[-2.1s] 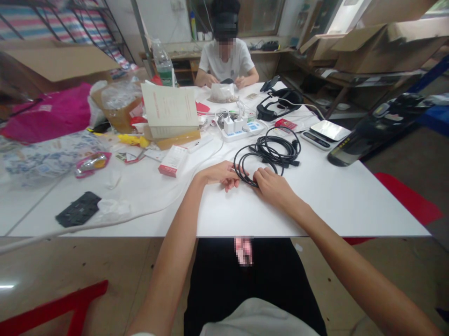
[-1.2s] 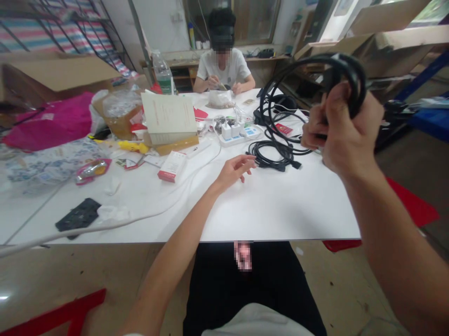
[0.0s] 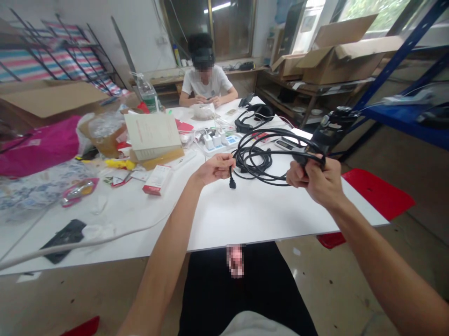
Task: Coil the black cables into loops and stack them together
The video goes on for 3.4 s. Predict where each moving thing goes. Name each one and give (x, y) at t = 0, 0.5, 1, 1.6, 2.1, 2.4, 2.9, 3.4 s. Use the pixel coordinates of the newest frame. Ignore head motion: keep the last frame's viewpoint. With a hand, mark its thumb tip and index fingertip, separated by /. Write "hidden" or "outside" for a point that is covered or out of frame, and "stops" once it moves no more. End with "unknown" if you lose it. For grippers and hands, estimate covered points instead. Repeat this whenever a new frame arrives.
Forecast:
black coiled cable: (274, 157) (259, 173) (271, 152) (269, 158) (274, 153) (271, 154) (241, 188) (244, 187)
left hand: (236, 163)/(233, 167) (248, 150)/(250, 149) (236, 165)/(236, 155) (245, 175)/(248, 166) (245, 174)/(248, 171) (253, 178)/(251, 177) (236, 162)/(238, 167) (235, 164)/(236, 156)
right hand: (300, 160)/(302, 178) (266, 198)/(274, 209) (301, 136)/(298, 164) (298, 138)/(299, 160) (305, 131)/(305, 157) (300, 133)/(303, 162) (246, 204)/(268, 216) (251, 213)/(249, 210)

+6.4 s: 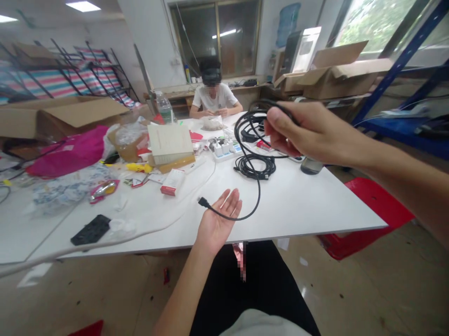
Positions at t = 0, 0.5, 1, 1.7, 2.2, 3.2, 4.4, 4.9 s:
black coiled cable: (255, 145) (230, 189) (225, 204) (230, 197) (232, 204) stops
black coiled cable: (255, 167) (255, 167) (255, 167) (255, 167) (255, 167) (253, 167) (231, 165) (236, 154)
left hand: (225, 199)/(227, 187) (213, 211)/(218, 199) unknown
right hand: (266, 111)/(273, 138) (243, 154)/(246, 165) (223, 223)/(230, 219) (233, 216)/(238, 200) (254, 169)/(259, 172) (254, 173)/(257, 171) (232, 171)/(237, 165) (247, 135)/(253, 143)

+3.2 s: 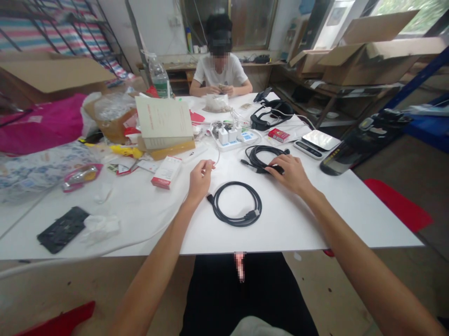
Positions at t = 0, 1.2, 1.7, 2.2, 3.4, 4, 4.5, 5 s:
black coiled cable: (236, 203) (236, 203) (236, 203) (236, 203) (237, 204) (218, 192) (154, 201) (230, 191)
black coiled cable: (265, 161) (243, 158) (254, 145) (403, 10) (264, 157) (302, 148) (299, 147) (282, 152)
left hand: (212, 161)/(216, 165) (213, 159)/(227, 165) (219, 175)/(222, 169) (217, 176)/(221, 168) (233, 190)/(227, 185) (203, 161)/(204, 162) (183, 158)/(183, 156) (227, 168)/(224, 170)
right hand: (267, 169)/(269, 166) (246, 167)/(250, 159) (281, 117)/(282, 131) unknown

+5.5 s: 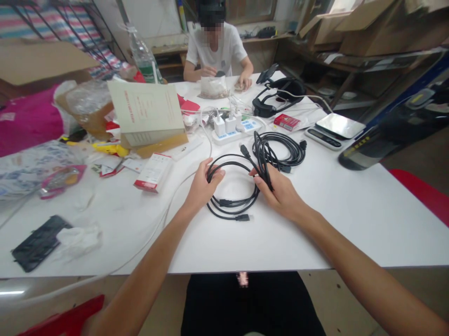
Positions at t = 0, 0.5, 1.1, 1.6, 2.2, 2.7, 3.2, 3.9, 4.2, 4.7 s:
black coiled cable: (232, 188) (232, 190) (227, 200) (224, 199) (227, 194) (240, 190) (243, 191) (237, 190) (239, 192) (237, 188)
black coiled cable: (261, 159) (267, 158) (246, 182) (244, 187) (243, 177) (300, 129) (284, 125) (268, 121) (267, 118) (264, 120)
left hand: (224, 171)/(216, 160) (222, 172)/(224, 162) (227, 175)/(230, 169) (226, 175)/(223, 166) (222, 172)/(219, 162) (222, 177)/(225, 166) (249, 229)/(247, 202) (257, 214)/(243, 202) (264, 225)/(243, 215) (256, 223)/(257, 208)
right hand: (256, 180)/(253, 177) (267, 174)/(269, 179) (244, 204)/(254, 204) (237, 222)/(246, 209) (238, 201)/(254, 204) (339, 115)/(315, 141) unknown

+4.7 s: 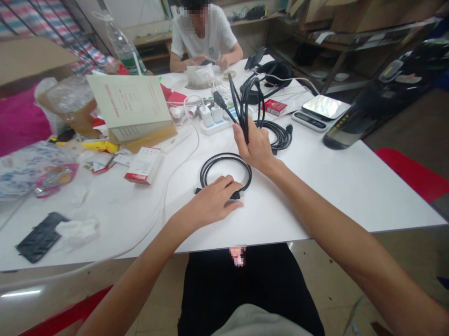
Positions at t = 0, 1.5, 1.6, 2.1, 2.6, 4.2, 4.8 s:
black coiled cable: (225, 175) (226, 189) stops
black coiled cable: (245, 105) (228, 174) (235, 186) stops
black cable bundle: (274, 136) (274, 136) (274, 136) (274, 136) (260, 137) (269, 79) (268, 98)
left hand: (241, 204)/(243, 191) (193, 148)/(197, 151) (191, 146)/(195, 150) (182, 141)/(189, 146) (180, 141)/(188, 146) (215, 164)/(216, 161) (211, 159)/(212, 158)
right hand: (235, 129)/(234, 125) (225, 188)/(236, 180) (239, 159)/(249, 163) (281, 129)/(276, 154) (269, 134)/(273, 138) outside (284, 12)/(288, 15)

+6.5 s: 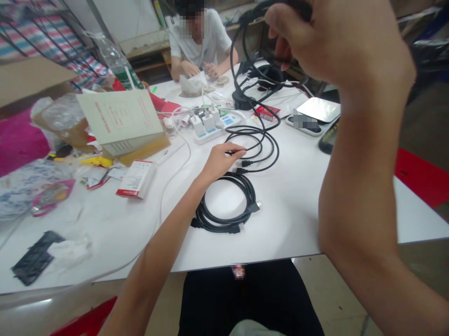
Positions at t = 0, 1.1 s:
black cable bundle: (257, 107) (242, 134)
left hand: (247, 152)/(247, 152) (218, 134)/(230, 138)
right hand: (279, 11)/(271, 38) (227, 91)/(246, 105)

